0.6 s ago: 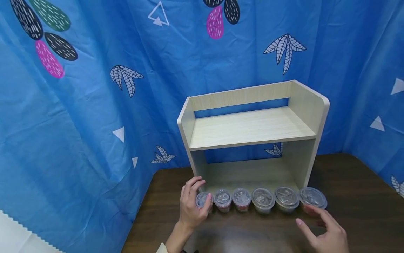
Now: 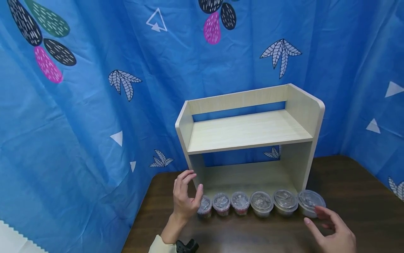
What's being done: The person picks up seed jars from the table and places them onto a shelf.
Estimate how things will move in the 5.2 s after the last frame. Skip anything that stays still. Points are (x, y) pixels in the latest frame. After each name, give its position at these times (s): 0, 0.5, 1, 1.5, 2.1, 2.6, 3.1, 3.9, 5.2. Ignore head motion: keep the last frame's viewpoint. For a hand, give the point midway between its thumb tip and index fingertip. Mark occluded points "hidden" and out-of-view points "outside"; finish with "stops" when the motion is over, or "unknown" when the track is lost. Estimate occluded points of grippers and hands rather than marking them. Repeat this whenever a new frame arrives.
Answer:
left hand: (197, 180) (191, 175) (186, 169) (182, 163) (179, 157) (177, 152) (176, 145) (174, 137) (179, 126)
right hand: (313, 214) (319, 216) (325, 215) (321, 214) (323, 213) (321, 210) (321, 208) (321, 207) (319, 204)

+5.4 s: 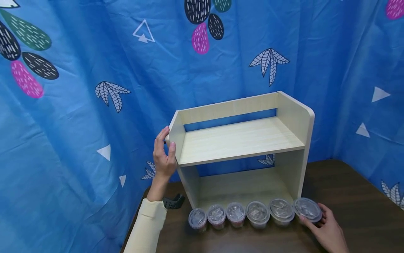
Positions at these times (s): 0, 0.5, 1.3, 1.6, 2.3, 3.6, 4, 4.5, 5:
clear lidded plastic jar of yellow seeds: (307, 211) (307, 211) (307, 210) (307, 210) (310, 210) (309, 204) (306, 201) (305, 196) (304, 193)
right hand: (314, 210) (312, 210) (312, 210) (312, 211) (316, 212) (316, 204) (312, 200) (311, 194) (310, 192)

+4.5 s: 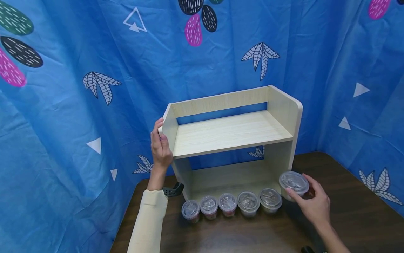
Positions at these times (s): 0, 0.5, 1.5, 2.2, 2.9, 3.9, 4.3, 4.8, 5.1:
clear lidded plastic jar of yellow seeds: (293, 186) (292, 183) (292, 177) (293, 172) (289, 164) (286, 153) (284, 148) (282, 142) (281, 139)
right hand: (299, 184) (298, 181) (298, 175) (299, 171) (294, 161) (291, 149) (289, 145) (288, 138) (287, 135)

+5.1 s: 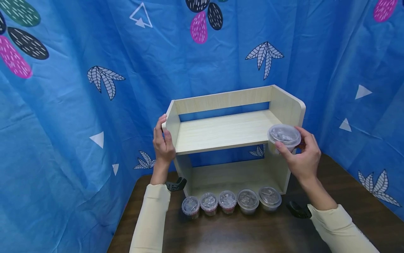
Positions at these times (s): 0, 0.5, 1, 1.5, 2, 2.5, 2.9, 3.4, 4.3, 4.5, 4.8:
clear lidded plastic jar of yellow seeds: (283, 138) (282, 134) (280, 132) (277, 130) (273, 127) (270, 126) (270, 125) stops
right hand: (290, 134) (287, 130) (284, 127) (281, 124) (277, 122) (275, 121) (274, 120) (274, 119) (278, 117) (283, 118) (284, 119)

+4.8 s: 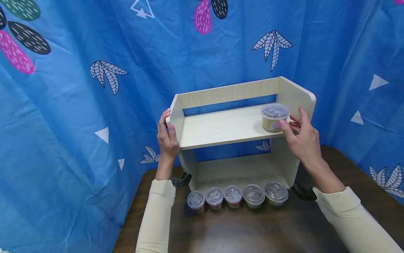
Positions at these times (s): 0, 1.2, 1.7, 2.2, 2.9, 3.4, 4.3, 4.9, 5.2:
right hand: (293, 113) (296, 126) (295, 130) (294, 135) (294, 144) (291, 147) (290, 152) (291, 156) (292, 158)

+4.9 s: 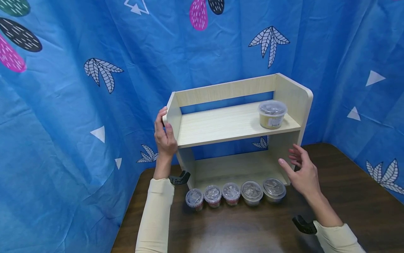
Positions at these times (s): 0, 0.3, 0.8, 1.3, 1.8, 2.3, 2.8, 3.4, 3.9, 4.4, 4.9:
right hand: (289, 153) (289, 155) (290, 160) (290, 163) (290, 169) (289, 172) (287, 175) (285, 179) (283, 182) (283, 184) (281, 187)

